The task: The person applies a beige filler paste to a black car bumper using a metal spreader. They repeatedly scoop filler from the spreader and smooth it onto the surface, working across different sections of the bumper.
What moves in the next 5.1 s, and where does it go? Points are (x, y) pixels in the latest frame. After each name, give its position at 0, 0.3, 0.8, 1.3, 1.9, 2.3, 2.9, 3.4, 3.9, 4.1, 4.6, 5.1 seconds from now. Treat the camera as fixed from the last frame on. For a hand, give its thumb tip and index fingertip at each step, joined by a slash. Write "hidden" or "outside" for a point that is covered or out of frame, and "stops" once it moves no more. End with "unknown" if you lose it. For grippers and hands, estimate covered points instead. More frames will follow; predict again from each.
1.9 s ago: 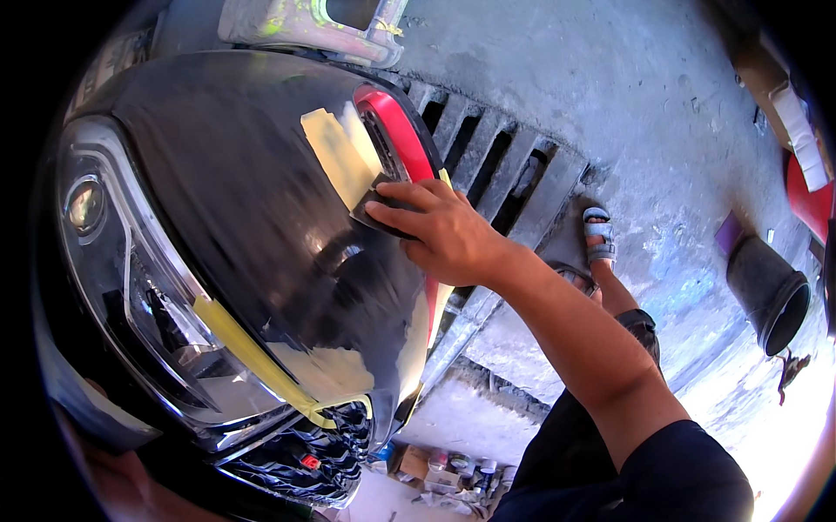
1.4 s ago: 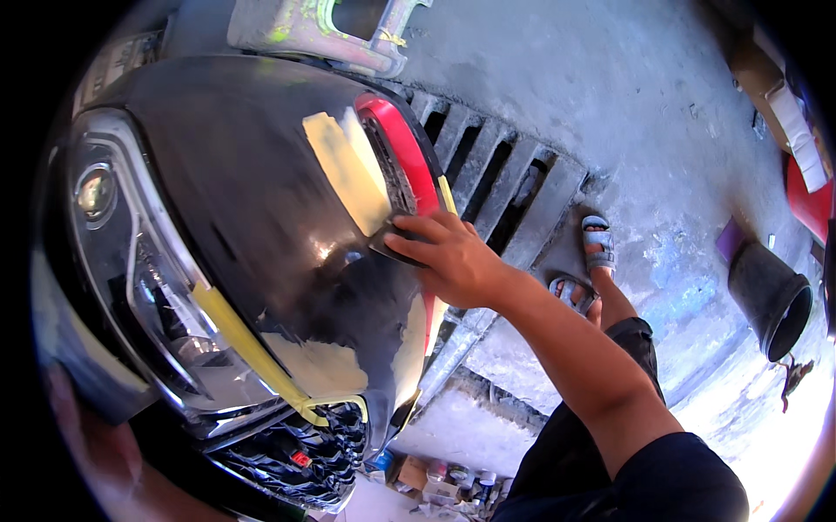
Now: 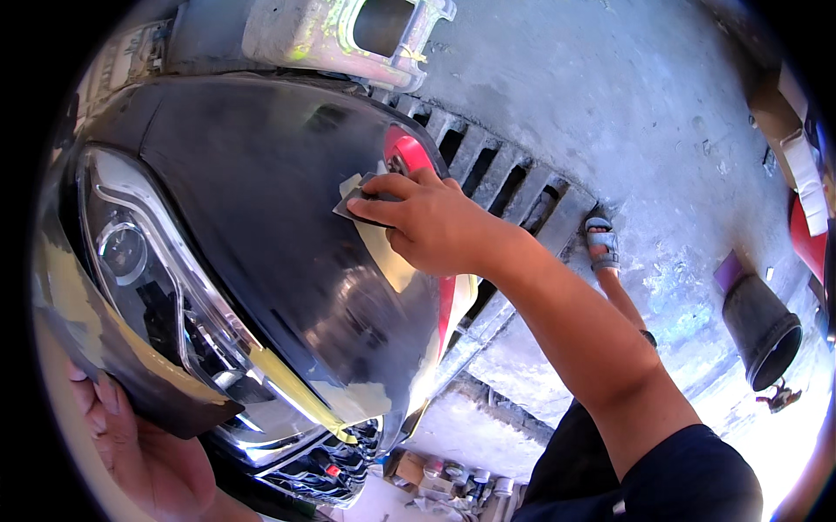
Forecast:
small dark putty spreader: (364, 206) (385, 232) (414, 273) (419, 231) (387, 242) (305, 255) (372, 191) (376, 197) (381, 181) (379, 187) (389, 179) (399, 181)
large metal plate with beige filler: (118, 352) (129, 350) (131, 340) (136, 329) (136, 318) (151, 300) (134, 301) (139, 321) (137, 326) (137, 329) (135, 362) (121, 348)
left hand: (99, 402)/(83, 354) (94, 390)/(77, 342) (93, 398)/(80, 338) (105, 381)/(94, 320) (113, 378)/(100, 320) (153, 356)/(129, 305) (122, 375)/(105, 319) (120, 386)/(102, 332) (115, 387)/(100, 338) (117, 387)/(104, 336) (117, 410)/(98, 362) (114, 375)/(87, 308)
right hand: (400, 230)/(357, 208) (420, 263)/(377, 242) (439, 302)/(403, 285) (448, 264)/(413, 230) (419, 274)/(381, 244) (356, 319)/(296, 260) (391, 212)/(371, 184) (396, 224)/(373, 198) (393, 196)/(376, 177) (392, 201)/(371, 182) (402, 194)/(383, 177) (412, 191)/(394, 174)

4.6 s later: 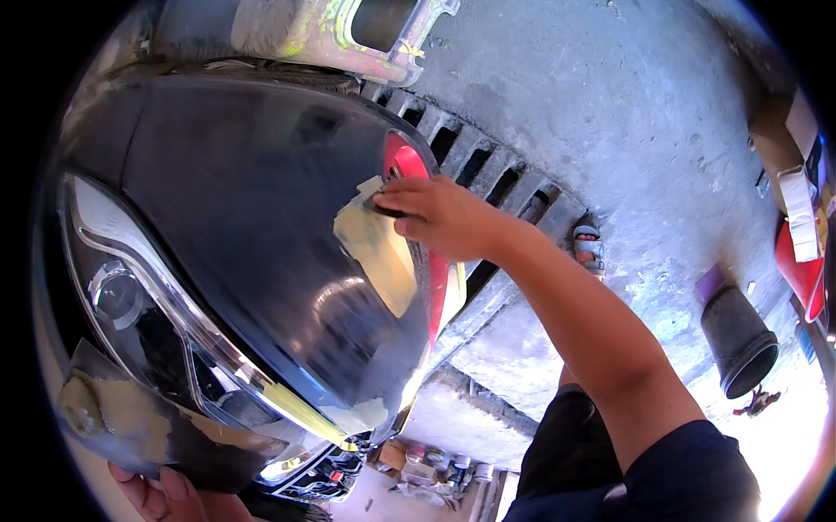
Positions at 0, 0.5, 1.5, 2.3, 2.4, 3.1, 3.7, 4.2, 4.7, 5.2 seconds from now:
small dark putty spreader: (389, 206) (398, 206) (393, 227) (417, 288) (420, 299) (365, 416) (390, 170) (382, 226) (358, 195) (379, 290)
large metal plate with beige filler: (159, 424) (155, 431) (158, 422) (166, 375) (179, 381) (241, 394) (219, 403) (207, 422) (198, 415) (202, 390)
left hand: (155, 476)/(122, 431) (165, 470)/(102, 388) (155, 474)/(109, 411) (152, 470)/(116, 410) (162, 468)/(122, 406) (218, 455)/(191, 390) (201, 461)/(175, 379) (197, 470)/(157, 393) (179, 469)/(148, 401) (184, 462)/(159, 381)
right hand: (402, 223)/(382, 201) (412, 218)/(392, 198) (405, 252)/(385, 223) (421, 312)/(410, 280) (422, 323)/(412, 290) (383, 465)/(357, 434) (394, 184)/(392, 170) (384, 251)/(377, 220) (369, 215)/(365, 197) (387, 320)/(374, 282)

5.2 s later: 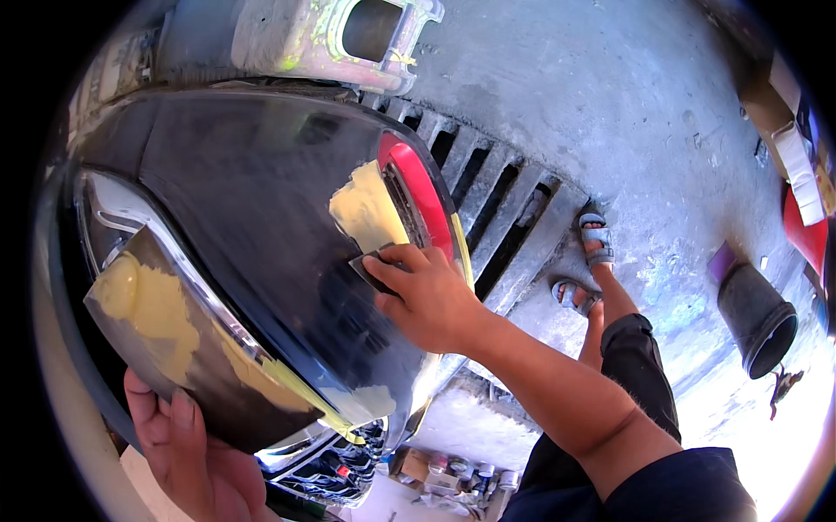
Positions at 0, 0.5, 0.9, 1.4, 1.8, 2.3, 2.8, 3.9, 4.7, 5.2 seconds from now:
small dark putty spreader: (376, 269) (354, 233) (383, 225) (364, 211) (408, 243) (374, 299) (378, 234) (396, 260) (388, 236) (382, 232)
large metal plate with beige filler: (193, 342) (198, 339) (208, 322) (201, 324) (216, 322) (215, 325) (188, 317) stops
left hand: (163, 405)/(155, 336) (176, 410)/(162, 336) (179, 384)/(169, 325) (171, 388)/(161, 328) (197, 383)/(177, 327) (214, 381)/(187, 332) (181, 386)/(152, 332) (172, 391)/(141, 336) (176, 387)/(146, 335) (171, 389)/(140, 341)
right hand: (385, 297)/(371, 262) (371, 255)/(355, 226) (398, 252)/(378, 220) (379, 237)/(356, 211) (426, 283)/(404, 245) (410, 351)/(365, 325) (397, 267)/(368, 244) (415, 291)/(384, 271) (407, 269)/(378, 246) (401, 262)/(371, 240)

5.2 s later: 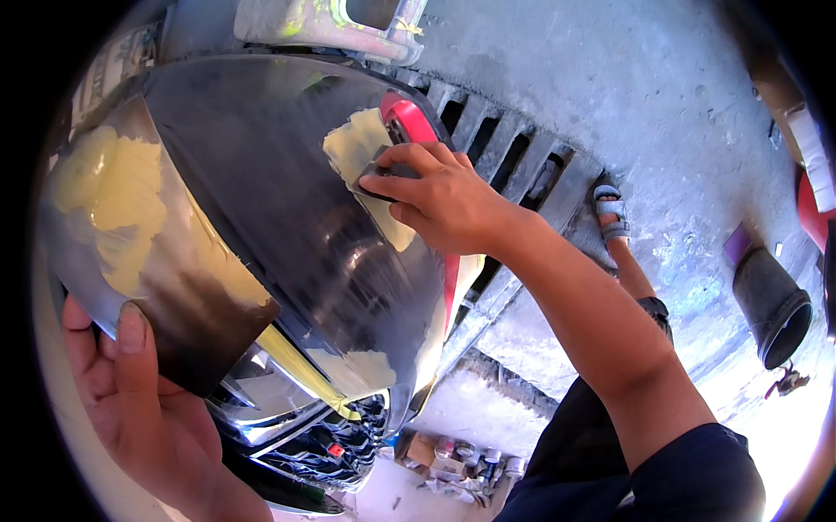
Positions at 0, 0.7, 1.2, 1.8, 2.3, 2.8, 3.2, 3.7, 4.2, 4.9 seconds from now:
small dark putty spreader: (383, 176) (425, 260) (409, 277) (415, 245) (426, 238) (427, 232) (421, 243) (390, 237) (375, 209) (392, 186)
left hand: (124, 320)/(106, 271) (117, 319)/(102, 268) (113, 319)/(100, 264) (110, 316)/(96, 270) (115, 315)/(101, 268) (116, 315)/(101, 264) (123, 308)/(113, 258) (128, 310)/(117, 257) (119, 315)/(110, 261) (125, 304)/(112, 253)
right hand: (403, 210)/(371, 184) (437, 289)/(420, 253) (417, 298)/(412, 259) (414, 269)/(408, 235) (422, 262)/(420, 230) (423, 255)/(417, 222) (421, 263)/(412, 230) (403, 258)/(384, 227) (389, 236)/(368, 201) (417, 222)/(381, 198)

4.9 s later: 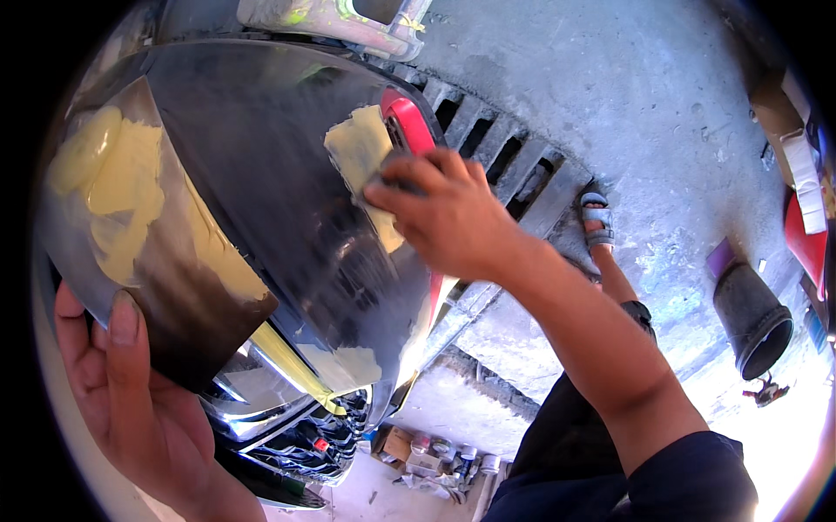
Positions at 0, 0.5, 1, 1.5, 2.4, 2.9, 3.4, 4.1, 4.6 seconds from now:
small dark putty spreader: (385, 187) (351, 142) (352, 143) (407, 147) (442, 126) (411, 134) (407, 167) (416, 214) (409, 205)
large metal plate with beige filler: (150, 239) (140, 246) (138, 246) (161, 229) (122, 233) (110, 296) (111, 310) (134, 345) (130, 341)
left hand: (115, 308)/(99, 250) (100, 321)/(87, 260) (97, 317)/(86, 255) (142, 298)/(125, 241) (117, 322)/(91, 270) (86, 355)/(70, 301) (86, 338)/(74, 265) (102, 370)/(84, 307) (104, 380)/(72, 318)
right hand: (408, 224)/(373, 199) (383, 176)/(349, 150) (379, 176)/(347, 149) (418, 207)/(398, 140) (452, 147)/(435, 125) (420, 150)/(402, 131) (425, 202)/(403, 170) (431, 251)/(414, 221) (423, 237)/(408, 208)

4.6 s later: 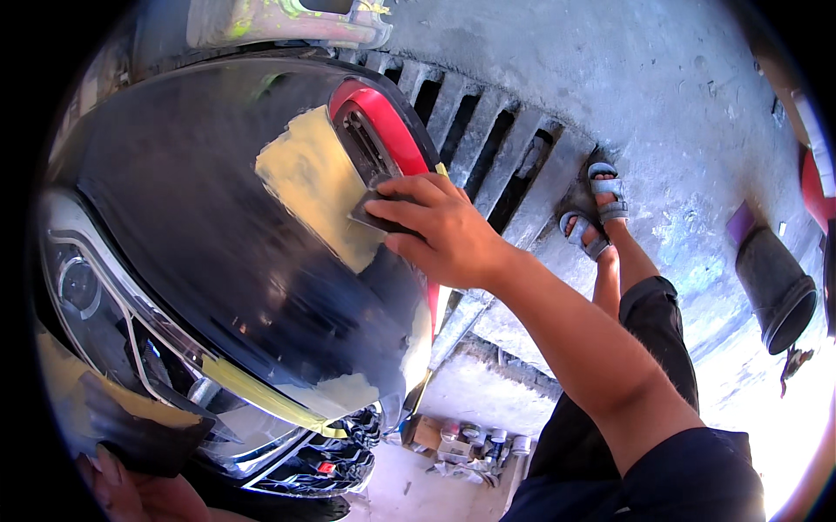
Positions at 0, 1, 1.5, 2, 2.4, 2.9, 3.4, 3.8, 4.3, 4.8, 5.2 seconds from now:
small dark putty spreader: (380, 211) (395, 269) (391, 250) (406, 247) (399, 264) (377, 267) (264, 400) (357, 169) (392, 294) (401, 248) (369, 156)
large metal plate with beige filler: (118, 411) (106, 385) (103, 377) (105, 377) (108, 377) (106, 368) (152, 334) (136, 355) (128, 351) stops
left hand: (103, 453)/(70, 399) (92, 454)/(66, 398) (87, 442)/(65, 385) unknown
right hand: (401, 246)/(380, 215) (410, 290)/(394, 261) (405, 280)/(390, 247) (420, 273)/(400, 243) (411, 279)/(394, 250) (388, 293)/(375, 263) (316, 489)/(246, 423) (369, 210)/(353, 168) (403, 317)/(386, 286) (412, 278)/(392, 249) (382, 185)/(361, 152)

